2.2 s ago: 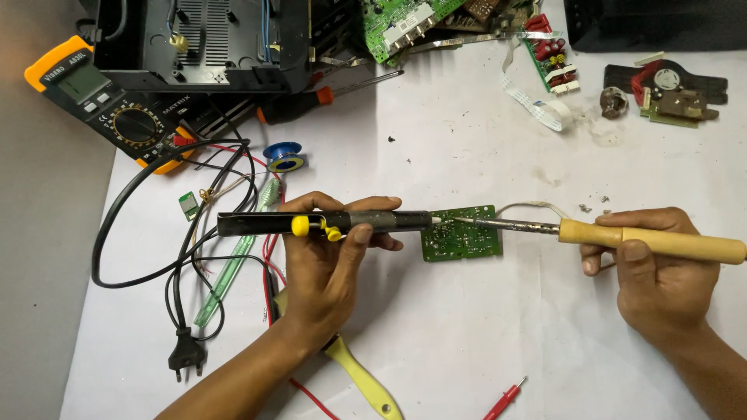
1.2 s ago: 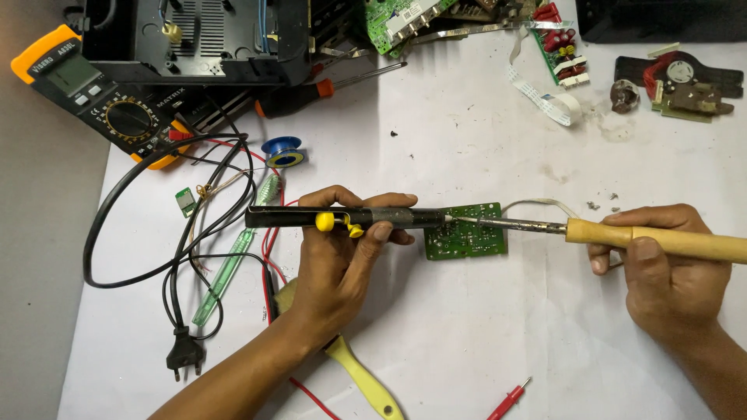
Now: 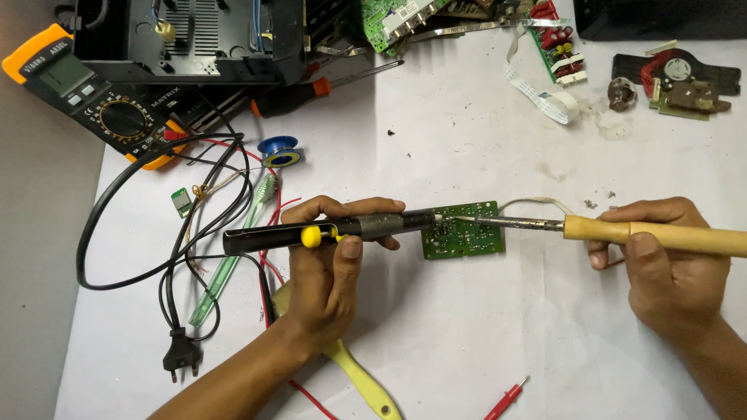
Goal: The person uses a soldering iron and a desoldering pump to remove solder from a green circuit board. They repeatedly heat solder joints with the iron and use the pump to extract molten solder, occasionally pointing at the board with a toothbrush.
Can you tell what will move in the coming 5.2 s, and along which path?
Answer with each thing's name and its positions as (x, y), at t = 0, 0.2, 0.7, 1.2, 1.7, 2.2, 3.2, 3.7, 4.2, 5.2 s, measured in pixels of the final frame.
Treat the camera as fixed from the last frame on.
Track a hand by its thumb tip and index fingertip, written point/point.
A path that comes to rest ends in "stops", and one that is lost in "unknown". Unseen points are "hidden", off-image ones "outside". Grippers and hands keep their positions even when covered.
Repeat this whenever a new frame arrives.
wooden-handled soldering iron: (602, 231) (603, 224) (642, 156) outside (631, 207) (607, 228) (577, 266) (571, 278) (559, 290) (564, 282)
black and yellow desoldering pump: (338, 230) (335, 227) (324, 226) (333, 231) (336, 221) (336, 224) stops
left hand: (351, 240)/(340, 220) (347, 235)/(337, 217) (331, 231)/(321, 226) (340, 238)/(330, 229) (346, 229)/(336, 219) (347, 231)/(336, 221) (350, 233)/(338, 223) stops
right hand: (634, 230)/(617, 219) (636, 221)/(617, 212) (702, 144)/(657, 145) outside (678, 195)/(650, 200) (651, 222)/(640, 215) (598, 281)/(591, 258) (586, 303)/(583, 273) (569, 322)/(569, 281) (578, 311)/(583, 274)

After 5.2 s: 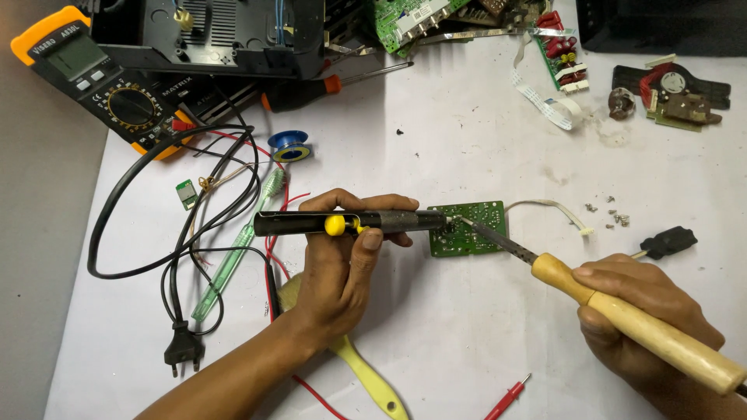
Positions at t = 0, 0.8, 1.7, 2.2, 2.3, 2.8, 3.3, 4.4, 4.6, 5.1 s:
wooden-handled soldering iron: (568, 282) (570, 282) (614, 224) (608, 209) (607, 208) (607, 209) (605, 210) (604, 210) (605, 210) (629, 204)
black and yellow desoldering pump: (356, 222) (356, 221) (356, 220) (357, 220) (357, 219) (362, 224) (389, 246) (391, 247) (393, 248) (345, 239)
left hand: (370, 229)/(356, 217) (370, 229)/(356, 216) (370, 228)/(356, 215) (369, 227)/(356, 214) (370, 228)/(356, 215) (379, 235)/(365, 217) (414, 268)/(397, 233) (415, 265)/(399, 235) (413, 266)/(395, 239) (354, 256)/(343, 239)
right hand: (582, 311)/(586, 275) (583, 312)/(588, 277) (662, 213)/(629, 218) (648, 197)/(621, 202) (646, 196)/(620, 200) (643, 200)/(617, 202) (643, 201)/(616, 202) (643, 202)/(616, 203) (645, 201)/(615, 202) (678, 195)/(644, 197)

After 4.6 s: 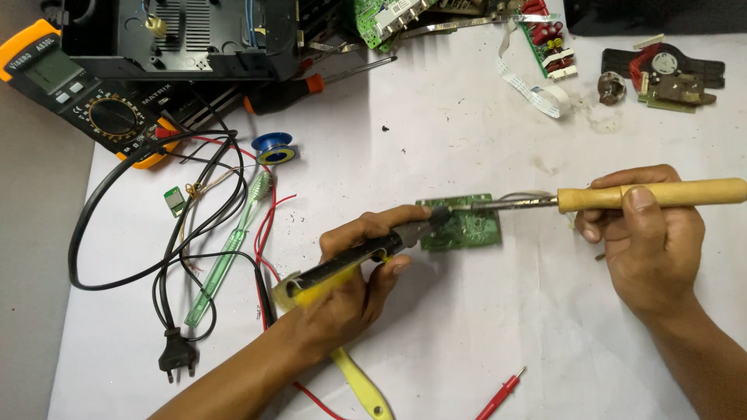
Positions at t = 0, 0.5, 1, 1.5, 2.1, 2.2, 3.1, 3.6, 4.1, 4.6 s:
wooden-handled soldering iron: (594, 198) (619, 191) (598, 202) (598, 202) (630, 189) (632, 188) (630, 191) (626, 192) stops
black and yellow desoldering pump: (371, 249) (320, 242) (304, 222) (306, 218) (296, 196) (292, 191) (168, 227) (164, 212) (198, 241) (231, 221)
left hand: (392, 265)/(374, 239) (328, 259)/(319, 241) (306, 226)/(304, 218) (312, 221)/(309, 212) (296, 189)/(289, 173) (288, 178)/(279, 159) (30, 237)/(171, 255) (132, 221)/(188, 222) (36, 299)/(201, 263) (226, 221)/(241, 219)
right hand: (633, 187)/(605, 190) (667, 180)/(634, 184) (637, 190)/(608, 194) (635, 193)/(610, 197) (677, 180)/(644, 182) (678, 181)/(647, 180) (679, 181)/(643, 186) (675, 182)/(640, 185) stops

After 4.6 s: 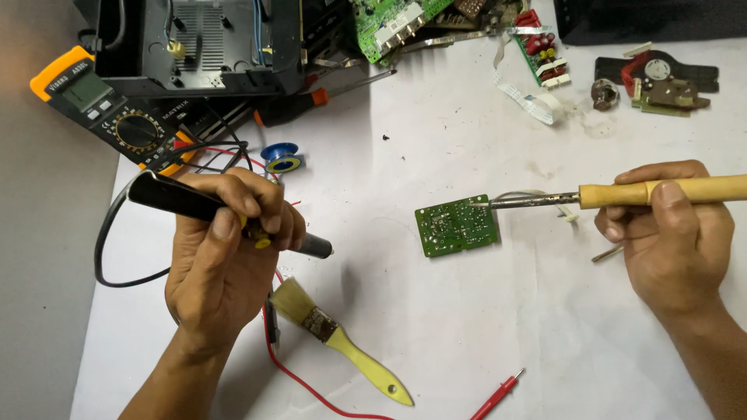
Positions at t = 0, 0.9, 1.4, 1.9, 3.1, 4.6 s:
wooden-handled soldering iron: (617, 195) (618, 197) (628, 201) (620, 206) (636, 223) (610, 224)
black and yellow desoldering pump: (239, 219) (241, 226) (261, 219) (273, 213) (325, 208) (324, 206)
left hand: (235, 219)/(248, 218) (235, 225)/(255, 201) (246, 192)/(234, 177) (267, 187)/(276, 186) (344, 211)/(319, 210) (317, 204)/(320, 203)
right hand: (662, 184)/(633, 187) (666, 184)/(637, 187) (676, 190)/(646, 195) (667, 191)/(638, 198) (675, 215)/(672, 217) (642, 212)/(643, 220)

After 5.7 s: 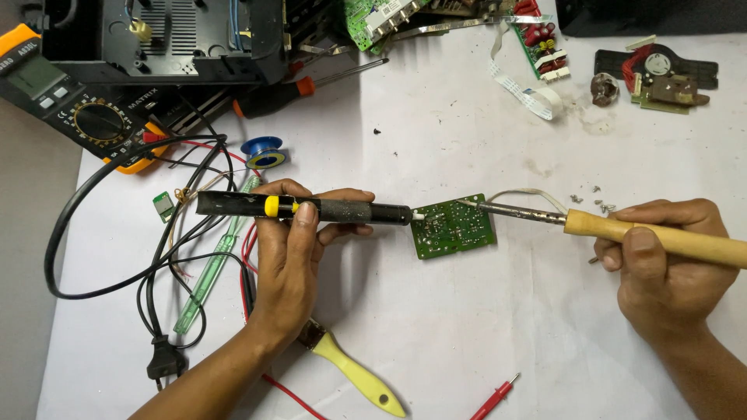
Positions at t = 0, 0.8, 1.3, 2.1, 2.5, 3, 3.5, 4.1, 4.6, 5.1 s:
wooden-handled soldering iron: (603, 228) (604, 228) (603, 229) (603, 228) (604, 228) (601, 228) (618, 221) outside hidden hidden
right hand: (639, 220)/(639, 224) (638, 223)/(637, 223) (639, 223)/(637, 224) (639, 225)/(636, 223) (641, 223)/(641, 222) (638, 223)/(635, 222) (660, 215)/(655, 215) (735, 211)/(726, 190) unknown

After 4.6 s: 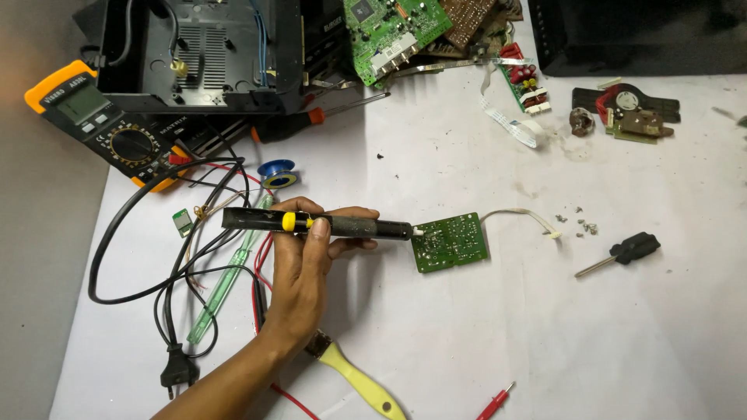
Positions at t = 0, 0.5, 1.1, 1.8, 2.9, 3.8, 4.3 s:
wooden-handled soldering iron: hidden hidden (692, 219) (660, 218) (645, 224) (591, 252) (585, 247)
black and yellow desoldering pump: (323, 224) (321, 226) (293, 215) (307, 227) (331, 249) stops
green toothbrush: (231, 271) (231, 271) (231, 271) (231, 271) (230, 265) (369, 255) (360, 239)
left hand: (317, 223)/(319, 223) (316, 225)/(317, 223) (291, 207)/(273, 182) (309, 207)/(271, 153) (251, 235)/(230, 241) (336, 279)/(391, 219) (337, 269)/(391, 204)

